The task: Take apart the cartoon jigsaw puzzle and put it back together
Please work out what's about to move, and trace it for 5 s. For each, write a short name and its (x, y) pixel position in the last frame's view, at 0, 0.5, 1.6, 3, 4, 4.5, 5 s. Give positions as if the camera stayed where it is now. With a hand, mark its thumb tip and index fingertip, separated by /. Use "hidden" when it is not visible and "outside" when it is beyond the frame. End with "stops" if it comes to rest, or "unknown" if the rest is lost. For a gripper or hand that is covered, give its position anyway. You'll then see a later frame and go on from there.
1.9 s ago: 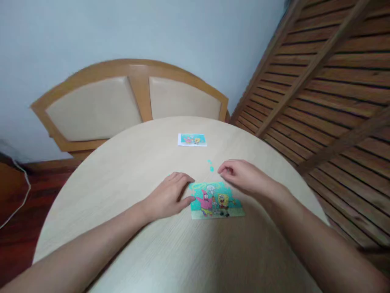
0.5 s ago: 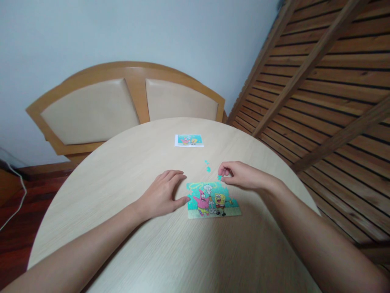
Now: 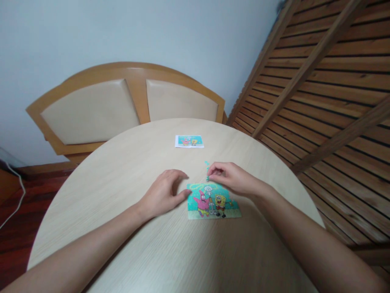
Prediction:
cartoon jigsaw puzzle: (213, 201) (213, 201) (213, 201) (198, 195) (196, 191) stops
turquoise puzzle piece: (208, 178) (190, 191) hidden hidden hidden hidden hidden
turquoise puzzle piece: (164, 176) (164, 176) (164, 176) (164, 176) (166, 176) (168, 178) (189, 184)
left hand: (189, 190)/(189, 179) (189, 196)/(191, 181) (189, 190)/(190, 180) (164, 178)/(163, 173) (167, 177)/(168, 175) (167, 177)/(170, 178) (192, 188)/(189, 188)
right hand: (208, 177)/(207, 178) (190, 188)/(188, 190) (207, 198)/(202, 192) (206, 210)/(189, 185) (212, 170)/(208, 168) (207, 175)/(203, 174) (192, 183)/(192, 186)

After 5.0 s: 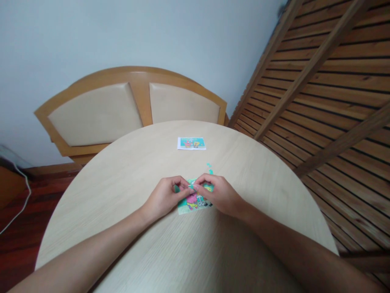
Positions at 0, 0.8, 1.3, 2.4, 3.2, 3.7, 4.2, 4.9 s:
turquoise puzzle piece: (191, 186) (216, 188) (214, 188) hidden hidden hidden hidden hidden
turquoise puzzle piece: hidden hidden hidden hidden (165, 191) (178, 187) (183, 187) (192, 186)
turquoise puzzle piece: (211, 172) (211, 172) (211, 172) (211, 172) (220, 178) (217, 183) (215, 185) hidden
left hand: (195, 190)/(191, 190) (189, 207)/(203, 196) (189, 206)/(201, 195) (180, 191)/(179, 185) (166, 192)/(165, 192) (179, 189)/(178, 194) (188, 199)/(191, 204) (196, 188)/(190, 187)
right hand: (195, 185)/(194, 188) (217, 188)/(214, 191) (216, 189)/(212, 192) (214, 174)/(207, 169) (222, 181)/(219, 178) (217, 183)/(214, 182) (216, 186)/(212, 186) (194, 195)/(188, 184)

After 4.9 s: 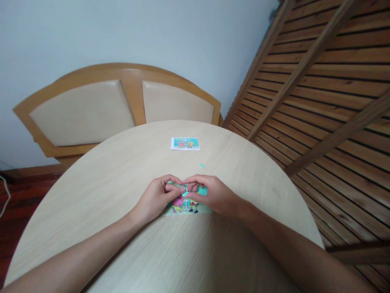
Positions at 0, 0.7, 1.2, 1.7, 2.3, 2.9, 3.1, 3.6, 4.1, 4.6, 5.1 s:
turquoise puzzle piece: (185, 187) (203, 173) (201, 181) (200, 182) hidden hidden hidden hidden hidden hidden hidden
turquoise puzzle piece: (202, 165) (202, 165) (202, 165) (202, 165) (202, 165) (205, 173) (207, 175) (210, 174) (207, 175) stops
left hand: (188, 190)/(183, 188) (189, 218)/(196, 199) (189, 218)/(196, 199) (189, 218)/(196, 198) (189, 218)/(197, 198) stops
right hand: (187, 196)/(181, 185) (204, 177)/(201, 174) (200, 181)/(201, 181) (201, 181)/(202, 181) (203, 169)/(202, 163) (206, 177)/(204, 176) (207, 178)/(206, 177) (210, 174)/(209, 173) (205, 178)/(208, 176) (205, 179)/(208, 175) (204, 180)/(204, 176)

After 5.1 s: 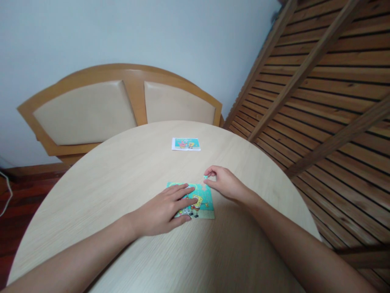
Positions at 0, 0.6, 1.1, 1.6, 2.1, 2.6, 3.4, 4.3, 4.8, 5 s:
turquoise puzzle piece: (206, 177) (203, 183) (201, 184) (204, 186) (204, 186) hidden hidden hidden hidden hidden
right hand: (205, 181)/(204, 176) (203, 184)/(203, 186) (202, 184)/(201, 186) (204, 187)/(202, 185) (206, 190)/(204, 187) (209, 184)/(207, 183) (205, 186)/(206, 174) stops

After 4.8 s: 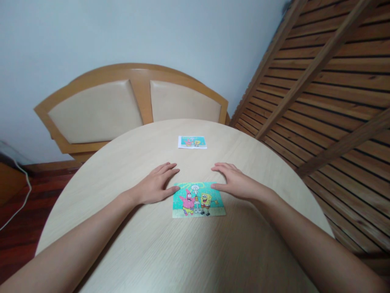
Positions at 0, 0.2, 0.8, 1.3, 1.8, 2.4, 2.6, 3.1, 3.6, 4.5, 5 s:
left hand: (179, 188)/(179, 171) (178, 189)/(179, 171) (179, 186)/(178, 170) (179, 180)/(177, 180) (177, 180)/(175, 181) (176, 183)/(174, 180) (177, 183)/(174, 180) (177, 183)/(174, 180) (175, 180)/(175, 181) (179, 188)/(176, 182) (179, 188)/(176, 183)
right hand: (211, 186)/(211, 171) (211, 186)/(210, 171) (211, 186)/(210, 171) (211, 186)/(210, 171) (213, 183)/(210, 172) (213, 183)/(210, 172) (213, 184)/(210, 172) (213, 184)/(210, 172) (213, 184)/(210, 172) (212, 183)/(210, 172) (214, 180)/(214, 180)

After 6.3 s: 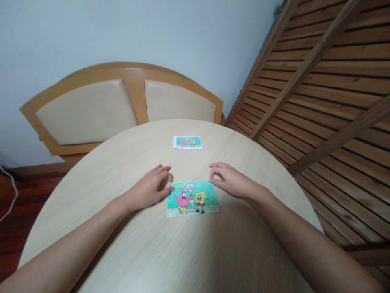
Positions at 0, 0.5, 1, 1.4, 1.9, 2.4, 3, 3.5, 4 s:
cartoon jigsaw puzzle: (193, 198) (193, 197) (193, 196) (193, 196) (193, 194) (192, 195) (192, 194) (194, 191) (195, 188)
left hand: (174, 187)/(170, 184) (176, 197)/(173, 182) (176, 197)/(173, 182) (177, 197)/(173, 182) (176, 195)/(173, 181) (177, 195)/(173, 181) (177, 195)/(173, 182) (178, 191)/(174, 179) (177, 181)/(176, 175)
right hand: (210, 180)/(211, 182) (210, 179)/(211, 181) (208, 188)/(210, 180) (207, 187)/(209, 179) (207, 185)/(209, 179) (206, 189)/(207, 178) (207, 192)/(207, 178) (196, 211)/(184, 191) (199, 201)/(183, 200)

